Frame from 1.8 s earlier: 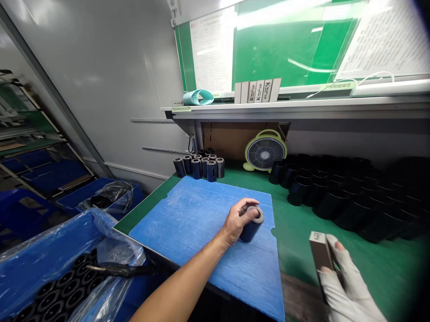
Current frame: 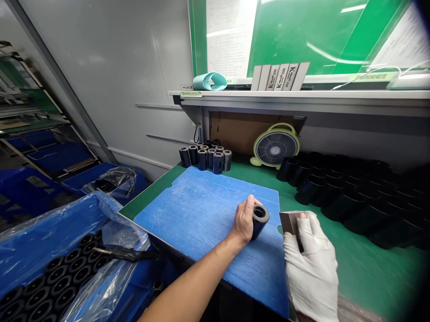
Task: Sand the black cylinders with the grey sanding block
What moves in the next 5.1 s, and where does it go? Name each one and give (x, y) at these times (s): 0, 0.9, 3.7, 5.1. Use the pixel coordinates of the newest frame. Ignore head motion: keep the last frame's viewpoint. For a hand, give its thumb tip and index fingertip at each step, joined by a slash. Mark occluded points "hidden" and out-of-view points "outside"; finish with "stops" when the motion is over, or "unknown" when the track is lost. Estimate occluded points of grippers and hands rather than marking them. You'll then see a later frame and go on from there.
black cylinder: (258, 223) (258, 222) (256, 222) (243, 249)
grey sanding block: (291, 228) (301, 241) hidden (244, 229)
left hand: (250, 196)/(265, 214) (248, 194)/(264, 213) (240, 192)/(254, 197) (253, 251)/(259, 246)
right hand: (291, 230)/(293, 211) (301, 248)/(303, 228) unknown

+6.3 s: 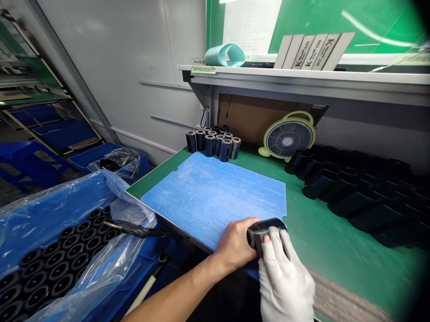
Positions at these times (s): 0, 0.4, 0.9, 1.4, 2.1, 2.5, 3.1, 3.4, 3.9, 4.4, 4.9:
black cylinder: (265, 229) (252, 226) (250, 224) (264, 225) (252, 224) (266, 229) (266, 226) (263, 225) (262, 228) (254, 227) (265, 227)
grey sanding block: (263, 243) (259, 210) (257, 212) (312, 204) (260, 207) (264, 244) (298, 214) (267, 232) (265, 235) (264, 218) (293, 219)
left hand: (264, 238)/(265, 226) (264, 239)/(264, 225) (264, 238)/(265, 222) (264, 242)/(260, 219) (266, 238)/(266, 220) (265, 239)/(267, 224) (264, 242)/(263, 219) (266, 238)/(266, 221) (264, 238)/(265, 224) (263, 240)/(265, 225) (266, 244)/(262, 218)
right hand: (265, 237)/(261, 216) (266, 236)/(263, 215) (267, 241)/(264, 218) (312, 206)/(318, 191) (270, 235)/(266, 215) (266, 235)/(263, 212) (292, 221)/(309, 202) (266, 236)/(267, 212) (268, 229)/(265, 210) (270, 235)/(269, 212) (293, 232)/(295, 211)

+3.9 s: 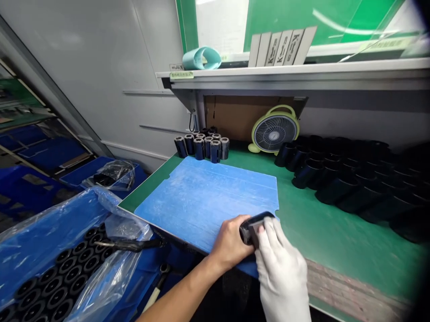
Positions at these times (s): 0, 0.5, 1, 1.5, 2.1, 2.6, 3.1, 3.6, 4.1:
grey sanding block: (257, 233) (254, 217) (282, 214) (286, 202) (270, 223) (263, 203) (262, 203) (315, 202) (274, 228)
right hand: (259, 227)/(255, 208) (261, 233)/(258, 210) (283, 227)/(283, 206) (309, 218)/(310, 200) (271, 227)/(268, 208) (272, 225)/(267, 207) (273, 226)/(266, 207) (316, 206)/(324, 190) (272, 229)/(273, 205)

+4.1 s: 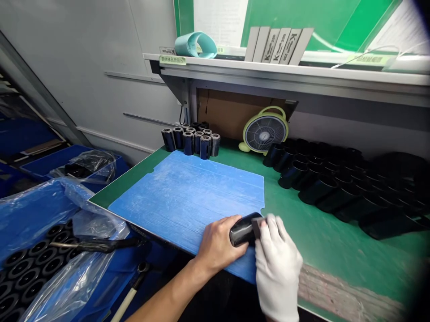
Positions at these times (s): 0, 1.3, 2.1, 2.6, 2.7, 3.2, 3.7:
black cylinder: (245, 230) (248, 226) (243, 226) (247, 220) (248, 216) (248, 213) (246, 206)
grey sanding block: (258, 228) (285, 185) (256, 213) (303, 237) (294, 239) (279, 247) (254, 219)
left hand: (244, 241)/(246, 217) (244, 242)/(245, 218) (246, 241)/(246, 222) (244, 215)/(242, 196) (249, 206)/(248, 193) (242, 179)/(250, 192) (240, 182)/(249, 193)
right hand: (256, 228)/(258, 204) (286, 193)/(285, 182) (264, 216)/(258, 204) (305, 246)/(320, 230) (295, 247)/(311, 231) (272, 254)/(292, 236) (253, 224)/(249, 209)

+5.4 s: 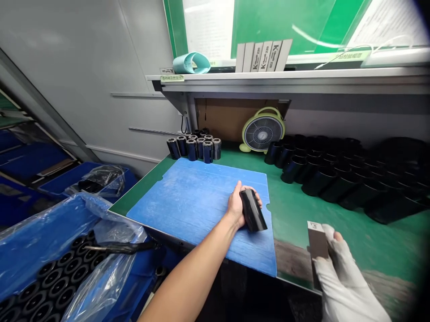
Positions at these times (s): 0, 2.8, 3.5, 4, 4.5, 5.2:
black cylinder: (253, 210) (247, 198) (247, 197) (247, 198) (250, 202) (240, 197)
grey sanding block: hidden hidden (256, 176) (255, 184) (296, 203) (289, 224)
left hand: (239, 180)/(252, 192) (244, 175)/(256, 191) (245, 178)/(255, 189) (245, 178)/(256, 192) (246, 177)/(258, 194) (230, 168)/(243, 181)

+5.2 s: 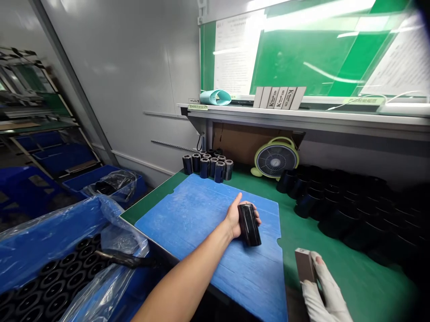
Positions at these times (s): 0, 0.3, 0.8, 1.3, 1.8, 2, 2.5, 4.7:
grey sanding block: (305, 267) (275, 247) (281, 261) (254, 229) (256, 241) (261, 251) (259, 247) (328, 287)
right hand: (301, 278)/(312, 254) (271, 251)/(278, 230) (279, 268)/(282, 244) (255, 245)/(253, 235) (254, 247)/(252, 237) (260, 257)/(255, 241) (262, 258)/(253, 238) (331, 306)/(346, 280)

